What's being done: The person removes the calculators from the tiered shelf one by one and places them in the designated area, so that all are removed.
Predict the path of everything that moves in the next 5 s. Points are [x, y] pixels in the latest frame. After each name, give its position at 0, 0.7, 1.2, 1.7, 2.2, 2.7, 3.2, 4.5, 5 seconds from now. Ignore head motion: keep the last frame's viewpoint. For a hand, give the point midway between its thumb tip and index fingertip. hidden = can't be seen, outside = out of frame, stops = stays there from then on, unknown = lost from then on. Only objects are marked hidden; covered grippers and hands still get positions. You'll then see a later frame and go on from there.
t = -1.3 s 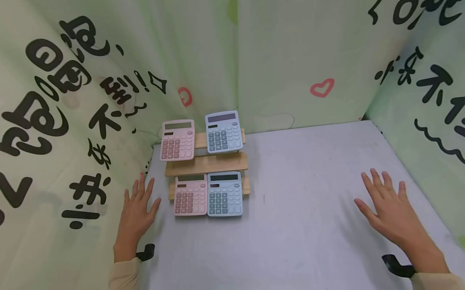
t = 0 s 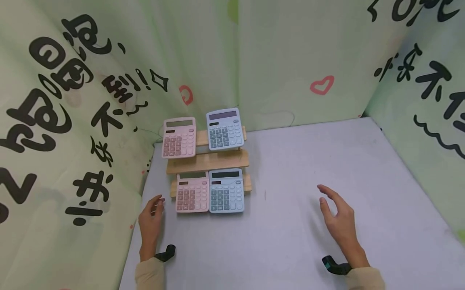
left hand: [169, 197] [176, 191] [181, 190] stops
right hand: [324, 192] [285, 205] [269, 206] [256, 197] [249, 195] [248, 196] [247, 197] [250, 196] [264, 179]

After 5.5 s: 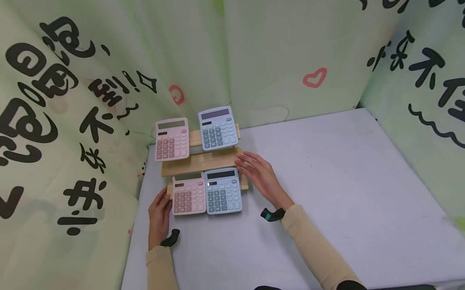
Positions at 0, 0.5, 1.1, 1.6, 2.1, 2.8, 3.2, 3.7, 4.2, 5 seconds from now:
light blue calculator: [218, 128] [218, 128] [218, 128] [218, 129] [222, 133] [244, 123] [256, 122] [269, 125] [289, 130] [321, 136]
right hand: [252, 155] [244, 145] [241, 139] [242, 140] [247, 142] [267, 135] [278, 134] [290, 135] [310, 139] [342, 142]

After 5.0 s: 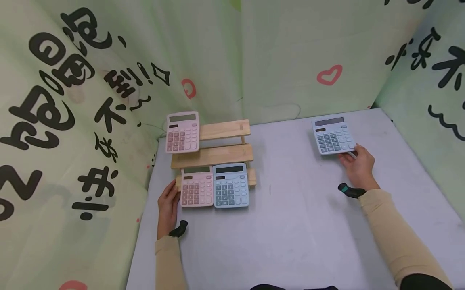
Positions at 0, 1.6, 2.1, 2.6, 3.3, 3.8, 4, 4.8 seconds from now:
light blue calculator: [333, 135] hidden [355, 137] stops

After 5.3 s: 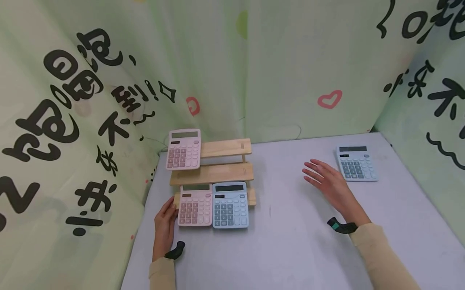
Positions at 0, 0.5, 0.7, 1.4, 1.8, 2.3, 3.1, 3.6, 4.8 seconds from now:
pink calculator: [184, 149] [184, 149] [184, 149] [184, 149] [184, 149] [184, 149] [184, 148] [184, 149] [197, 150]
right hand: [318, 163] [293, 161] [280, 161] [247, 161] [232, 161] [215, 160] [201, 160] [203, 160] [217, 160]

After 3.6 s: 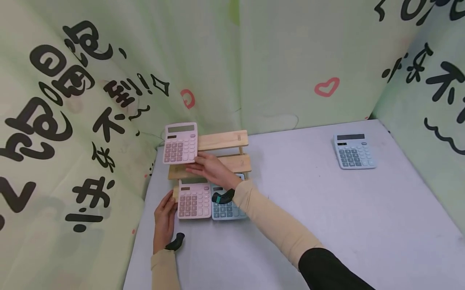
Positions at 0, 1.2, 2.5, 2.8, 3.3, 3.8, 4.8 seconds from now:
pink calculator: [181, 143] [194, 144] [223, 142] [229, 141] [234, 141] [236, 141] [243, 139]
right hand: [200, 154] [214, 154] [242, 150] [248, 150] [254, 150] [258, 151] [267, 146]

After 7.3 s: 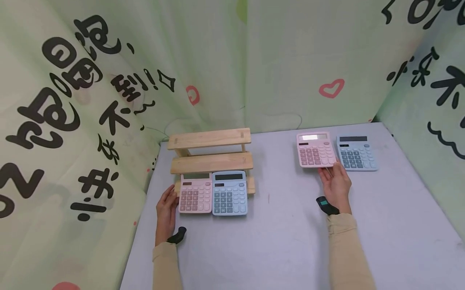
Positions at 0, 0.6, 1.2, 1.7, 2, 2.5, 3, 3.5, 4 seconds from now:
right hand: [340, 158] [335, 160] [333, 160] [333, 162] [333, 164] [334, 165] [333, 167] [334, 169] [336, 171]

